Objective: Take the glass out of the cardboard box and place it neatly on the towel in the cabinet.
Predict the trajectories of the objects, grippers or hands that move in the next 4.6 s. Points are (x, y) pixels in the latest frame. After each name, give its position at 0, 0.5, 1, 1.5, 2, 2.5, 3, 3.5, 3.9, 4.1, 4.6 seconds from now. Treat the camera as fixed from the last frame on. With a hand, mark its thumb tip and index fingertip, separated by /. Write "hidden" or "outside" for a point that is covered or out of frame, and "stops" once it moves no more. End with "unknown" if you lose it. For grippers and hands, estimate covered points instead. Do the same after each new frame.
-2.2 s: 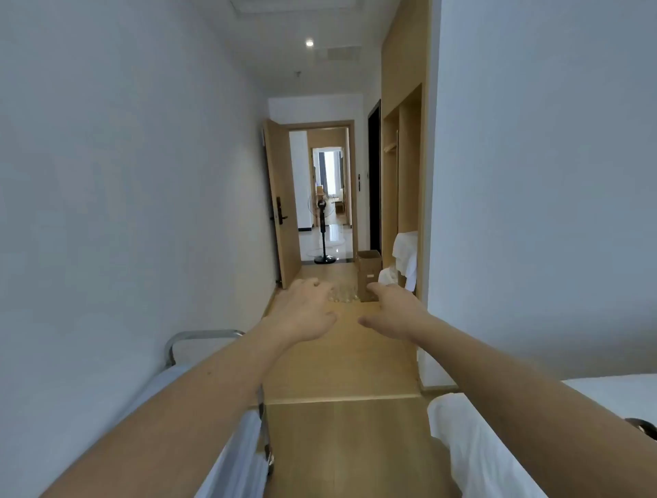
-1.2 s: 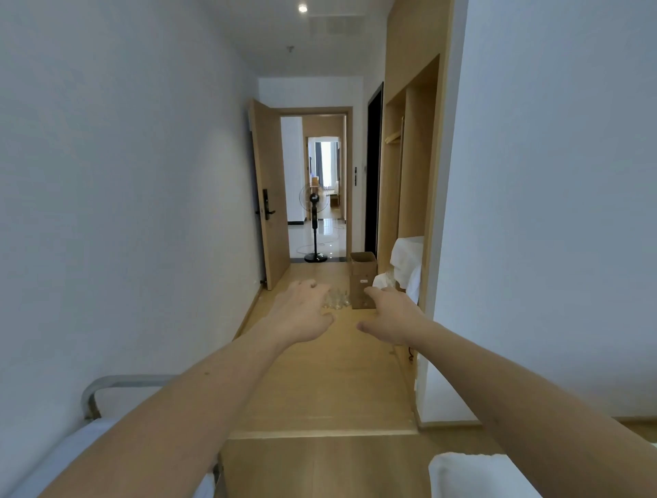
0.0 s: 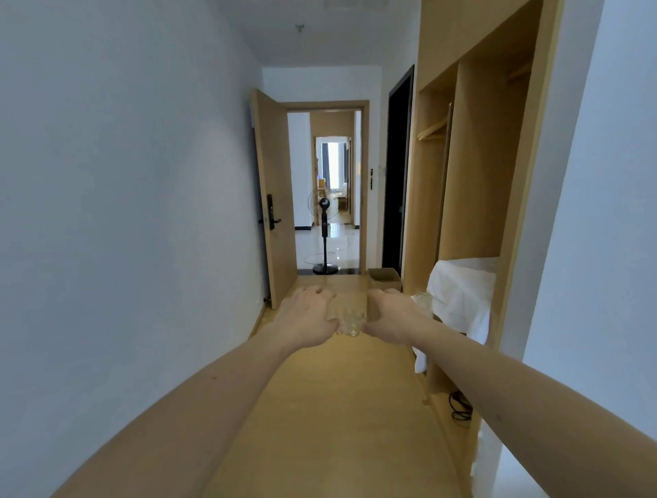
left hand: (339, 317)/(333, 290) (363, 278)/(355, 261) (353, 253)/(349, 241) (350, 244)/(349, 236) (352, 231)/(350, 222) (360, 226)/(357, 219) (351, 221)/(350, 216) (348, 224)/(349, 220) (361, 234)/(364, 231) (373, 241)/(375, 238) (393, 254)/(393, 255)
right hand: (359, 329)/(366, 300) (371, 288)/(377, 277) (359, 264)/(364, 256) (355, 250)/(360, 242) (355, 239)/(361, 231) (363, 233)/(368, 225) (355, 228)/(360, 222) (349, 231)/(356, 228) (364, 240)/(371, 239) (375, 245)/(383, 244) (396, 260)/(407, 263)

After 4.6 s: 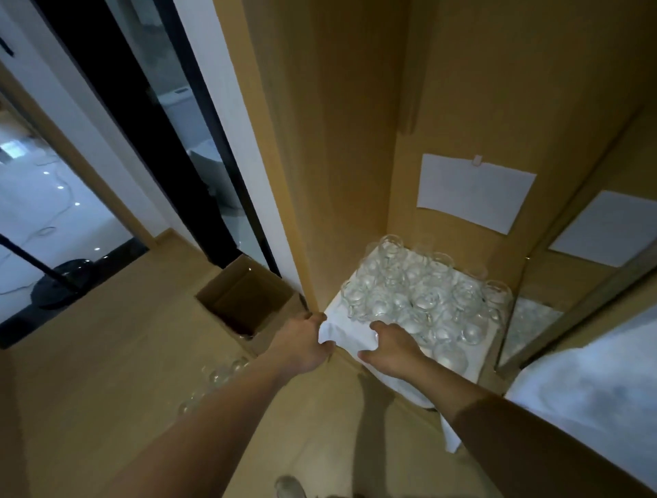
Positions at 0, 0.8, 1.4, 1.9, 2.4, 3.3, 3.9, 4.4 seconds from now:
smooth clear glass tumbler: hidden (383, 326) (383, 326) (383, 326) (383, 330) (365, 234) (388, 208) (648, 432)
dimpled glass mug with handle: (449, 358) (449, 358) (449, 358) (449, 358) (451, 357) (433, 268) (500, 253) outside
left hand: (333, 339)/(324, 328) (362, 313)/(365, 291) (371, 331)/(364, 309) (390, 341)/(377, 314) (388, 344)/(381, 318) (376, 247)/(374, 215) (422, 192)/(407, 157) outside
right hand: (354, 350)/(372, 323) (388, 334)/(413, 334) (417, 356)/(433, 366) (419, 365)/(424, 370) (429, 365)/(434, 368) (412, 273)/(410, 282) (457, 285)/(499, 331) unknown

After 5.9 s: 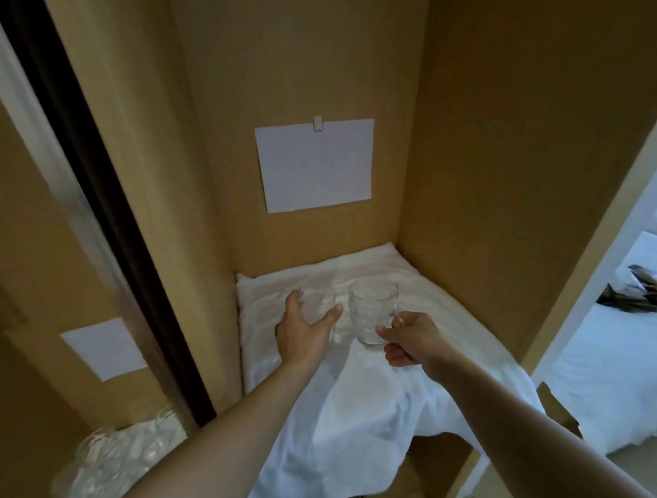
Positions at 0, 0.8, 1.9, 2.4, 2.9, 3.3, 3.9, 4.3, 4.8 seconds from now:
smooth clear glass tumbler: (316, 313) (310, 310) (280, 269) (266, 270) (257, 268) stops
dimpled glass mug with handle: (373, 311) (354, 298) (345, 269) (323, 272) (291, 273) (288, 274) (297, 271) stops
left hand: (339, 302)/(301, 287) (328, 299)/(292, 295) (297, 277)/(265, 267) (268, 265)/(265, 255) (262, 263)/(256, 247) (262, 264)/(253, 237) (280, 268)/(261, 237) (307, 278)/(287, 247) (331, 332)/(300, 302)
right hand: (376, 329)/(390, 333) (362, 305)/(373, 319) (343, 268)/(346, 258) (323, 275)/(305, 249) (300, 277)/(279, 257) (294, 279)/(275, 254) (300, 269)/(292, 236) (325, 279)/(314, 246) (341, 333)/(325, 294)

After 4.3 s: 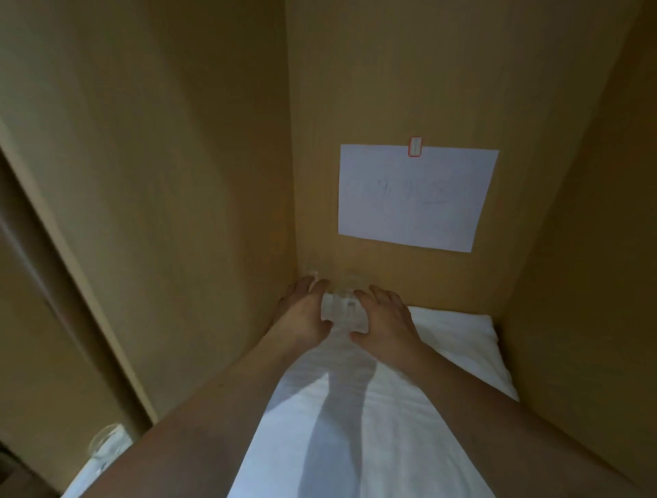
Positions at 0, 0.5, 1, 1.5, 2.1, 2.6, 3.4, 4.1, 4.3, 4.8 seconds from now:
left hand: (330, 320)/(325, 278) (313, 397)/(299, 345) (261, 482)/(258, 412) outside outside outside (66, 465)/(84, 427) (139, 489)/(148, 447) (151, 490)/(155, 448) (167, 491)/(170, 444)
right hand: (349, 330)/(356, 287) (326, 404)/(337, 349) (271, 492)/(298, 417) outside outside outside/(83, 470) (94, 488)/(138, 463) (177, 463)/(213, 463) (187, 460)/(225, 457) (193, 455)/(232, 449)

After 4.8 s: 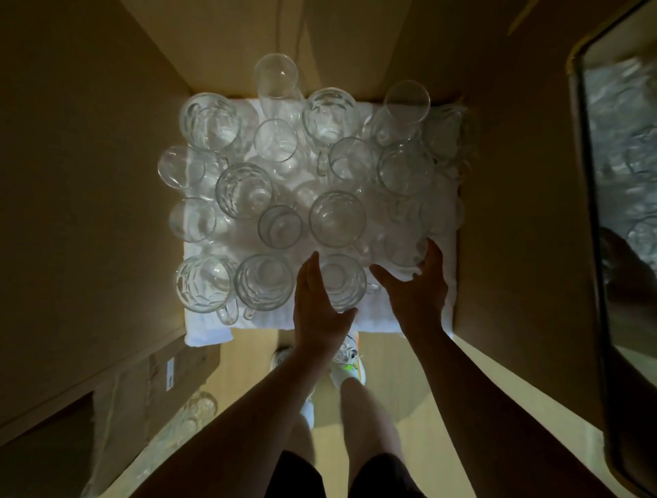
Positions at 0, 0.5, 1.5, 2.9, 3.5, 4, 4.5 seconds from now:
tall clear glass tumbler: (404, 246) (421, 258) hidden hidden hidden hidden hidden
left hand: (354, 312)/(310, 256) (354, 326)/(317, 265) unknown
right hand: (372, 265)/(425, 237) (389, 272)/(440, 248) unknown

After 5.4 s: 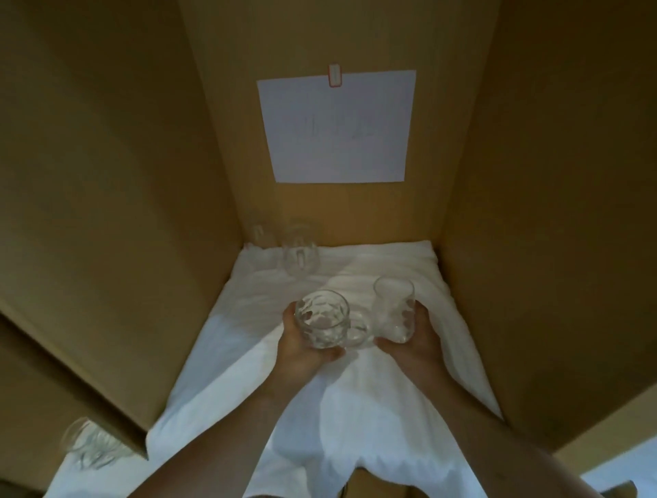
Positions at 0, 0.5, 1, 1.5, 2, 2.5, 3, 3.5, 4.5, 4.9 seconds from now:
dimpled glass mug with handle: (322, 319) (333, 302) (334, 261) (336, 250) stops
tall clear glass tumbler: (394, 309) (396, 297) (393, 261) (388, 257) (374, 255) (368, 255) (371, 242) stops
left hand: (345, 356)/(307, 307) (349, 327)/(314, 290) (352, 266)/(339, 237) (358, 243)/(345, 229) (349, 257)/(348, 235) (348, 257)/(342, 238) (349, 246)/(346, 218) (342, 249)/(328, 220) (295, 326)/(280, 280) (200, 410)/(194, 349)
right hand: (370, 340)/(405, 300) (375, 317)/(404, 294) (371, 269)/(419, 253) (376, 261)/(386, 223) (367, 262)/(366, 221) (364, 253)/(360, 214) (364, 245)/(369, 203) (354, 262)/(361, 220) (324, 323)/(333, 272) (229, 404)/(248, 334)

